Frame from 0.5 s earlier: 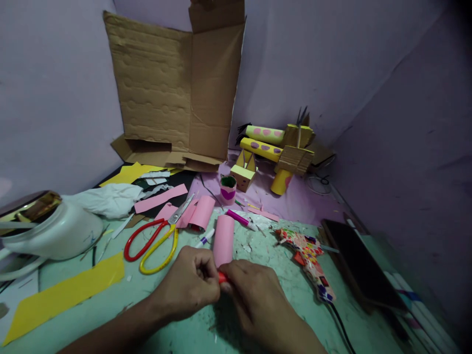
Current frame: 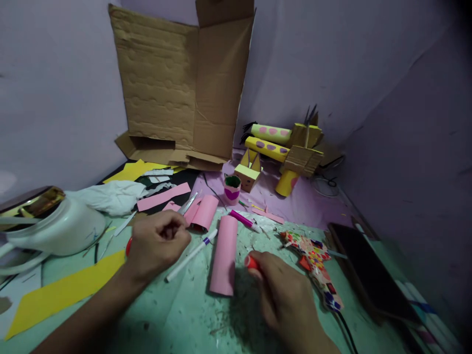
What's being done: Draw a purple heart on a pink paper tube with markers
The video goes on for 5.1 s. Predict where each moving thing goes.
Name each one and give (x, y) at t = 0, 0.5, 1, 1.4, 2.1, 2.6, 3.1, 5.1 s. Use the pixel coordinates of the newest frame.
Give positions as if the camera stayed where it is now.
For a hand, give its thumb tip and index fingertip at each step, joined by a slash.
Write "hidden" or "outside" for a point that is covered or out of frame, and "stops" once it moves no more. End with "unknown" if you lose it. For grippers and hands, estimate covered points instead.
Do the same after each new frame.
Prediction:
red marker: (251, 263) (284, 242) (258, 262) (254, 265) (288, 254) (287, 252) (271, 258) hidden
small translucent marker cap: hidden (280, 264) (234, 272) (231, 270) (174, 221) (177, 215) (179, 224) hidden
left hand: (191, 237)/(193, 245) (220, 259)/(220, 270) (232, 275)/(235, 268) (224, 270)/(226, 277) (174, 219)/(174, 217) (186, 219)/(181, 207) (231, 256)/(222, 229) unknown
right hand: (247, 276)/(237, 271) (291, 226)/(277, 228) (260, 258)/(256, 260) (255, 261)/(248, 263) (296, 252)/(294, 258) (296, 247)/(290, 251) (259, 258)/(260, 252) unknown

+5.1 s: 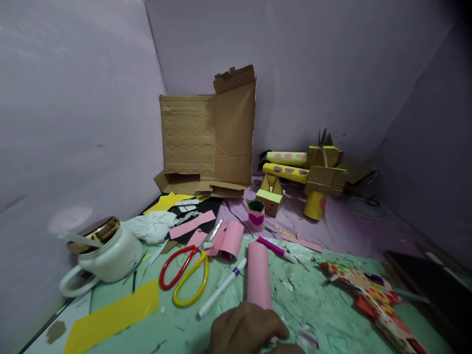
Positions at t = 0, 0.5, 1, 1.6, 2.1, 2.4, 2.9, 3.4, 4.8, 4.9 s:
red marker: hidden (280, 299) (279, 306) (276, 311) (271, 306) (269, 304) (287, 297) (276, 310) (285, 299) (285, 302)

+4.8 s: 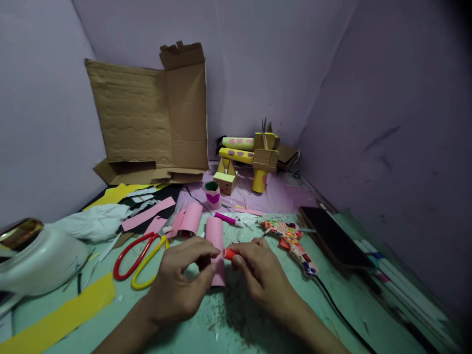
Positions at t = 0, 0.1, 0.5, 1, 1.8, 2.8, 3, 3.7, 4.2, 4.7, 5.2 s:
red marker: (229, 254) (229, 255) (226, 263) (234, 260) (215, 257) (225, 267) (225, 269) (226, 272) (224, 264) (223, 256) (220, 251)
left hand: (215, 261)/(222, 259) (218, 263)/(223, 267) (217, 266)/(220, 276) (203, 254)/(204, 258) (219, 260)/(223, 263) (218, 268)/(226, 270) (217, 268)/(225, 271) (218, 271)/(226, 276) (215, 265)/(223, 271) (217, 259)/(221, 263) (213, 255)/(219, 259)
right hand: (233, 256)/(224, 262) (232, 258)/(223, 264) (230, 263)/(219, 272) (235, 266)/(226, 267) (241, 255)/(237, 246) (235, 274)/(228, 280) (235, 277)/(229, 282) (237, 282)/(232, 288) (237, 269)/(231, 271) (233, 260)/(229, 261) (237, 246)/(235, 250)

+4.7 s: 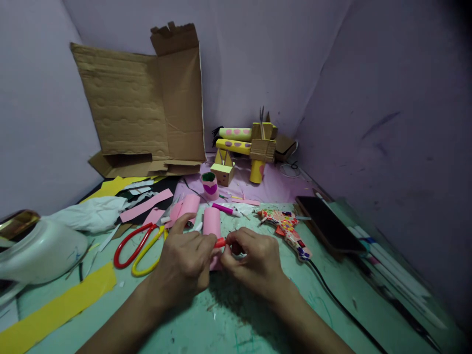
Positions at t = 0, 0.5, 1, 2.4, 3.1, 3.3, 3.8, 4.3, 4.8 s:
red marker: (220, 243) (216, 238) (210, 246) (214, 250) (225, 258) (248, 227) (260, 211) (259, 212) (252, 218)
long pink paper tube: (212, 227) (212, 227) (212, 227) (212, 227) (212, 227) (212, 227) (204, 232) (212, 248) (221, 272)
left hand: (213, 245)/(218, 249) (209, 241)/(215, 245) (208, 243)/(216, 244) (206, 243)/(211, 250) (206, 270)/(224, 217) (142, 224)/(149, 211) (219, 238)/(202, 216) (224, 253)/(222, 240) (235, 250)/(228, 243)
right hand: (230, 246)/(226, 248) (234, 234)/(231, 237) (224, 246)/(213, 230) (222, 259)/(213, 256) (213, 264)/(212, 255) (242, 228)/(248, 224) (262, 208)/(259, 207) (256, 213)/(253, 202) (246, 220)/(246, 207)

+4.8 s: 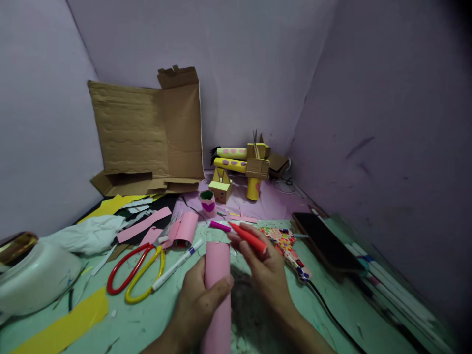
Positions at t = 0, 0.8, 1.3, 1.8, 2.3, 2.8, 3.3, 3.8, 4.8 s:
red marker: (249, 237) (249, 248) (243, 250) (240, 253) (243, 249) (244, 251) (243, 250) (241, 243) (255, 249)
long pink paper tube: (218, 295) (217, 291) (218, 291) (217, 291) (218, 291) (218, 292) (218, 292) (220, 290) (221, 262)
left hand: (232, 272)/(226, 264) (229, 266)/(228, 255) (228, 266)/(227, 253) (228, 266)/(228, 254) (229, 269)/(227, 256) (229, 268)/(229, 256) (231, 270)/(228, 258) (237, 274)/(232, 247) (238, 275)/(233, 257)
right hand: (243, 239)/(243, 226) (241, 247)/(236, 245) (236, 250)/(230, 247) (233, 253)/(227, 251) (237, 249)/(230, 249) (237, 251)/(231, 251) (238, 247)/(233, 245) (227, 264)/(230, 234) (249, 244)/(242, 244)

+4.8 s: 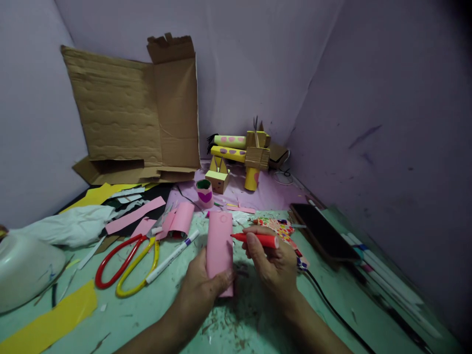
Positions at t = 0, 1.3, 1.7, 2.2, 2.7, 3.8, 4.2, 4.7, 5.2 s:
red marker: (256, 240) (246, 247) (253, 240) (259, 238) (253, 241) (254, 230) (263, 228) (258, 237) (254, 237)
long pink paper tube: (220, 254) (220, 254) (222, 254) (221, 252) (220, 253) (230, 250) (223, 263) stops
left hand: (238, 267)/(231, 248) (236, 266)/(231, 248) (239, 269)/(232, 249) (240, 267)/(231, 249) (238, 269)/(231, 247) (243, 275)/(235, 241) (237, 263)/(234, 251) (239, 262)/(236, 245) (239, 268)/(235, 247)
right hand: (250, 235)/(242, 235) (239, 242)/(233, 247) (247, 235)/(240, 238) (253, 232)/(245, 236) (247, 236)/(240, 240) (226, 242)/(245, 216) (247, 227)/(252, 216) (252, 234)/(245, 232) (249, 233)/(243, 230)

